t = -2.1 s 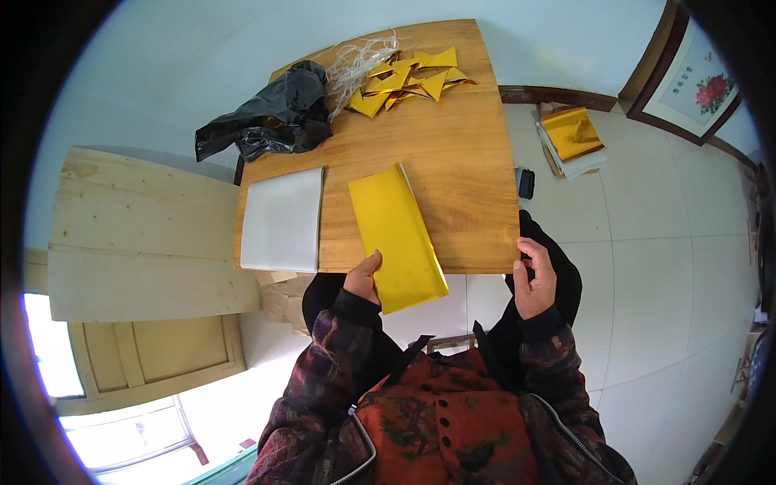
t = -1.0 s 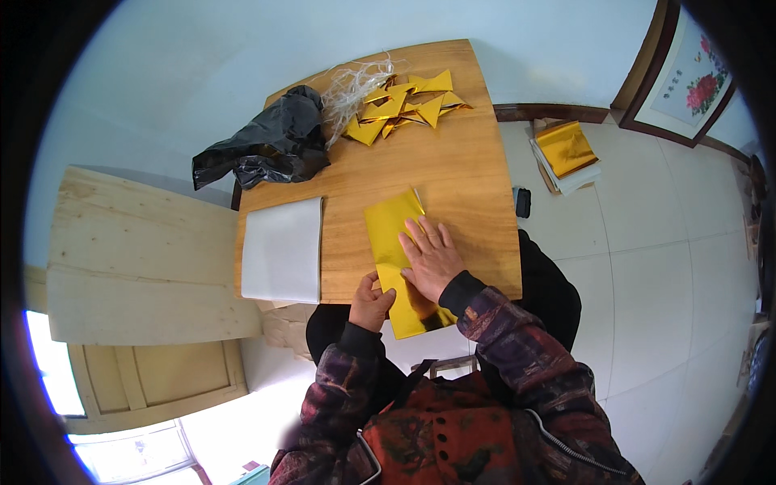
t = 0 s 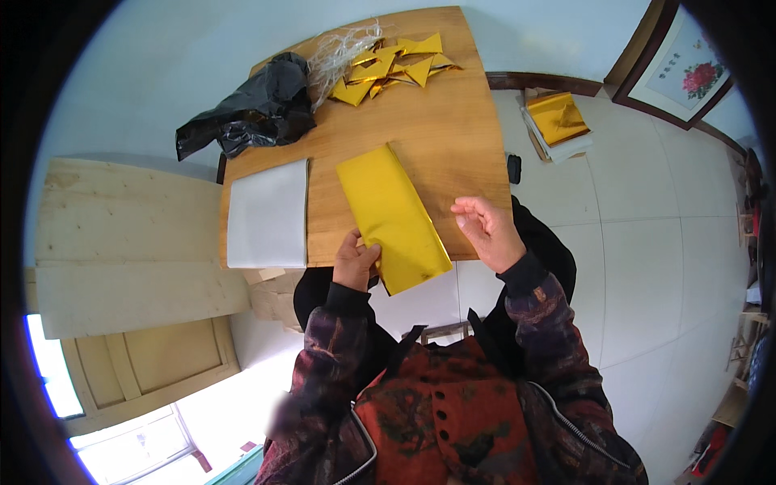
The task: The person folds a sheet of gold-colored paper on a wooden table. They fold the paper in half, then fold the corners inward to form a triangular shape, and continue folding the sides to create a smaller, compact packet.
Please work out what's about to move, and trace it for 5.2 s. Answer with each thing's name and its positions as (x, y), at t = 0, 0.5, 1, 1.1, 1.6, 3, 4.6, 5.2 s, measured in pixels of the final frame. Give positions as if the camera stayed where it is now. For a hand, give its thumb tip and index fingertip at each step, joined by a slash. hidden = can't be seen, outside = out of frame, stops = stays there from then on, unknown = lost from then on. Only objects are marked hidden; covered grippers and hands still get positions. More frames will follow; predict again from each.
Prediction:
gold foil paper sheet: (392, 218) (398, 187) (412, 222) (412, 221) (405, 222) (402, 211) stops
left hand: (375, 243)/(368, 227) (378, 215)/(383, 209) (362, 241)/(382, 220) (377, 256)/(397, 222) (430, 279)/(445, 240) (418, 250)/(417, 248) (417, 241)/(415, 239) (420, 239)/(412, 234)
right hand: (459, 220)/(456, 205) (515, 207)/(515, 191) (502, 230)/(496, 210) (497, 235)/(491, 216) (480, 258)/(477, 237) (480, 245)/(480, 239) (485, 243)/(490, 240) (487, 242)/(493, 239)

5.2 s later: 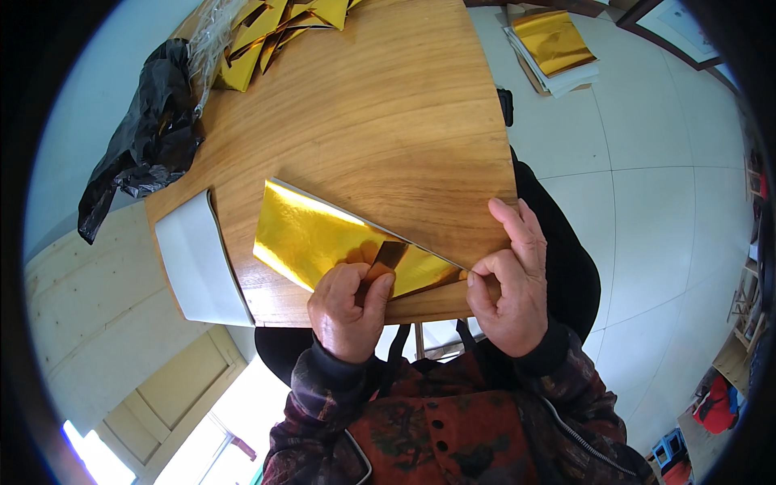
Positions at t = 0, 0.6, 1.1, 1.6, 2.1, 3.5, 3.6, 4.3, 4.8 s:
right hand: (480, 273)/(488, 275) (479, 271)/(488, 274) (412, 339)/(407, 293) (411, 335)/(404, 291) (414, 332)/(406, 292) (425, 330)/(412, 297) (425, 330)/(412, 298) (426, 328)/(412, 297) (429, 323)/(412, 296)

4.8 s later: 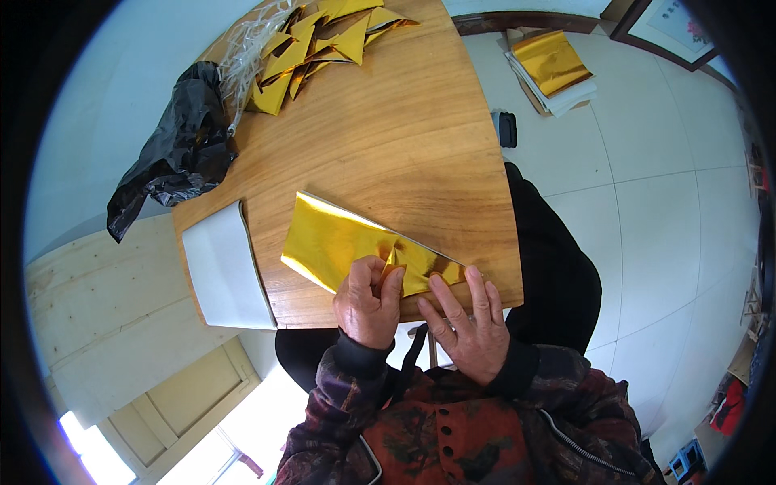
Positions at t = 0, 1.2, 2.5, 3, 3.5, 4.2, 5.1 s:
gold foil paper sheet: (367, 251) (364, 242) (370, 236) (369, 231) (368, 232) (374, 240) (419, 245)
left hand: (397, 272)/(381, 267) (431, 310)/(417, 271) (393, 302)/(390, 274) (399, 298)/(395, 269) (370, 302)/(370, 278) (401, 246)/(387, 207) (375, 243)/(375, 220)
right hand: (441, 326)/(425, 298) (444, 313)/(427, 284) (410, 333)/(404, 278) (430, 328)/(425, 274) (433, 320)/(414, 278) (451, 330)/(446, 303) (471, 226)/(467, 221)

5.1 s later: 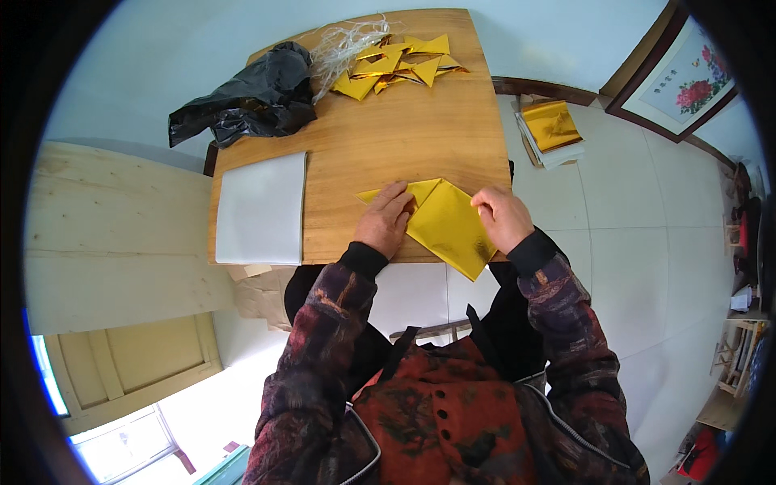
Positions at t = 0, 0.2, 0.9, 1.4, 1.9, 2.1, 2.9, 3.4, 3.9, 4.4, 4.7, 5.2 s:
gold foil paper sheet: (439, 218) (437, 215) (437, 215) (437, 214) (434, 207) stops
left hand: (404, 214)/(409, 194) (402, 214)/(404, 195) (425, 260)/(436, 214) (436, 268)/(446, 236) (434, 248)/(437, 243) (436, 247)/(438, 241) (442, 245)/(440, 238) (441, 242)/(438, 240) (440, 239)/(437, 236) (438, 234)/(435, 231) (436, 234)/(433, 229) (435, 226)/(429, 224)
right hand: (480, 208)/(477, 204) (487, 216)/(486, 204) (488, 265)/(478, 239) (481, 254)/(480, 245) (478, 241)/(484, 240) (475, 235)/(480, 234) (469, 227)/(473, 229) (465, 231)/(474, 228) (468, 228)/(474, 224) (500, 235)/(500, 227) (498, 234)/(501, 230) (494, 230)/(503, 229)

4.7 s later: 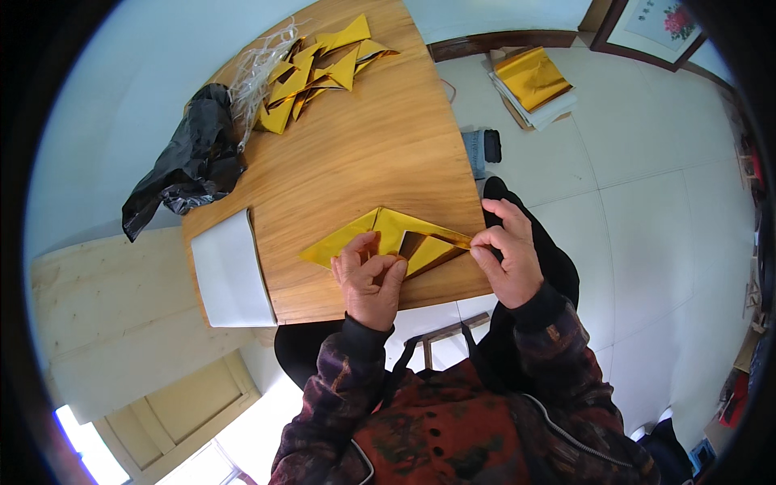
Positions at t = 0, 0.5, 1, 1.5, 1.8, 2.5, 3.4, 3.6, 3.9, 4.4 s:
right hand: (476, 252)/(479, 248) (471, 248)/(481, 246) (470, 247)/(484, 245) (412, 322)/(410, 270) (413, 320)/(413, 263) unknown

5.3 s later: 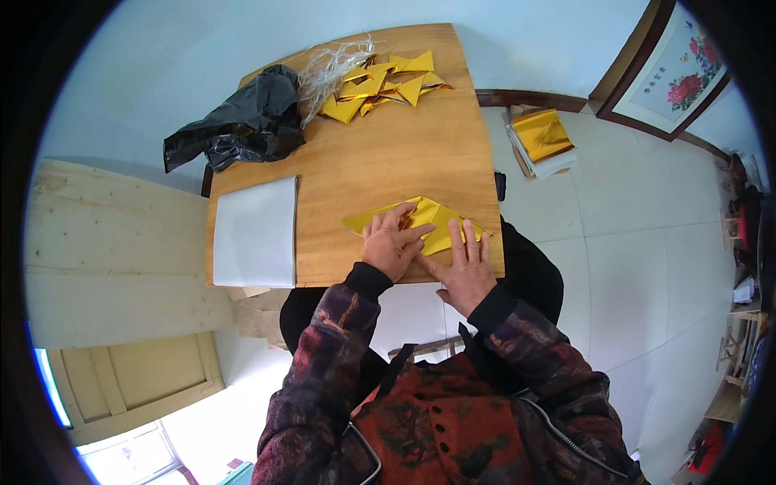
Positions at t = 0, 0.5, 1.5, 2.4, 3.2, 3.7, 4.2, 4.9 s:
left hand: (417, 246)/(429, 228) (429, 244)/(435, 221) (437, 247)/(433, 210) (442, 245)/(440, 209) (422, 236)/(433, 208) (437, 241)/(438, 207) (433, 243)/(435, 209) (417, 242)/(432, 207)
right hand: (440, 291)/(417, 254) (437, 295)/(420, 258) (445, 297)/(441, 250) (443, 251)/(444, 219) (424, 256)/(442, 209) (428, 259)/(445, 211) (458, 266)/(484, 217) (417, 294)/(423, 248)

